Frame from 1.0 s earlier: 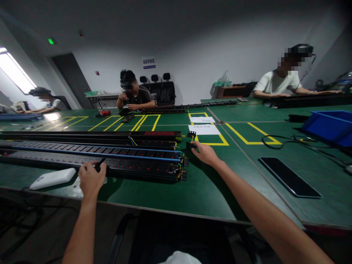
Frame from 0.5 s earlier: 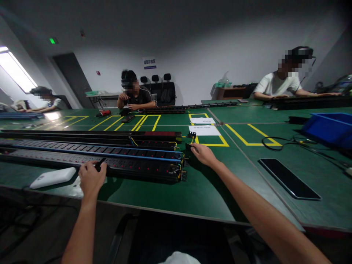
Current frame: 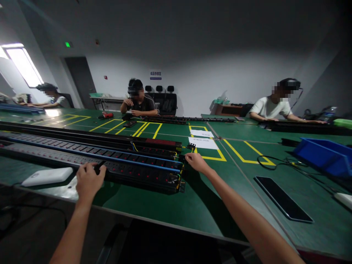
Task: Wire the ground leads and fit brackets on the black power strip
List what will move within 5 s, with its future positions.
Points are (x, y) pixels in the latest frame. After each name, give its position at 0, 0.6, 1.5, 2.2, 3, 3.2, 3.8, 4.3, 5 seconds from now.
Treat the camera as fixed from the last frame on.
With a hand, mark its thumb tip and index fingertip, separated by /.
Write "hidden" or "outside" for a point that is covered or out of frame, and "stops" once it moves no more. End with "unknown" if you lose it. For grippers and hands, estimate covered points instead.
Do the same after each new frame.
left hand: (103, 166)/(97, 165) (103, 166)/(97, 164) (105, 165)/(98, 164) (121, 150)/(117, 144) (176, 154)/(175, 154) (177, 155)/(176, 155) stops
right hand: (187, 157)/(185, 161) (187, 156)/(187, 161) (190, 155)/(189, 155) (187, 157)/(187, 157) (185, 154)/(185, 160) (185, 153)/(187, 161) (184, 154)/(187, 163) (186, 153)/(188, 162) (190, 149)/(191, 159)

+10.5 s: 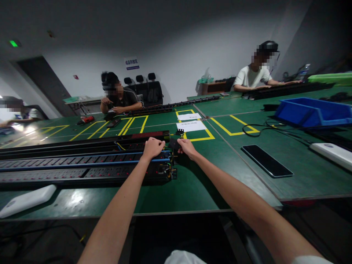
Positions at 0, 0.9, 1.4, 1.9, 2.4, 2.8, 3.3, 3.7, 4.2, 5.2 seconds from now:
black end bracket: (174, 145) (173, 145) (181, 142) (180, 148) stops
right hand: (176, 140)/(177, 145) (176, 140)/(176, 146) (186, 137)/(185, 143) (186, 142)/(187, 143) (178, 155)/(178, 158) (173, 159)/(179, 162) (174, 158)/(177, 162) (173, 159)/(177, 162) (173, 159)/(176, 162) (185, 134)/(188, 140)

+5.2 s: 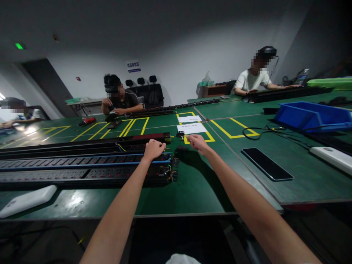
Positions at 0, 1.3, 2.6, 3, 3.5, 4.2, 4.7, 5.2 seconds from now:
right hand: (186, 136)/(189, 142) (185, 145)/(186, 147) stops

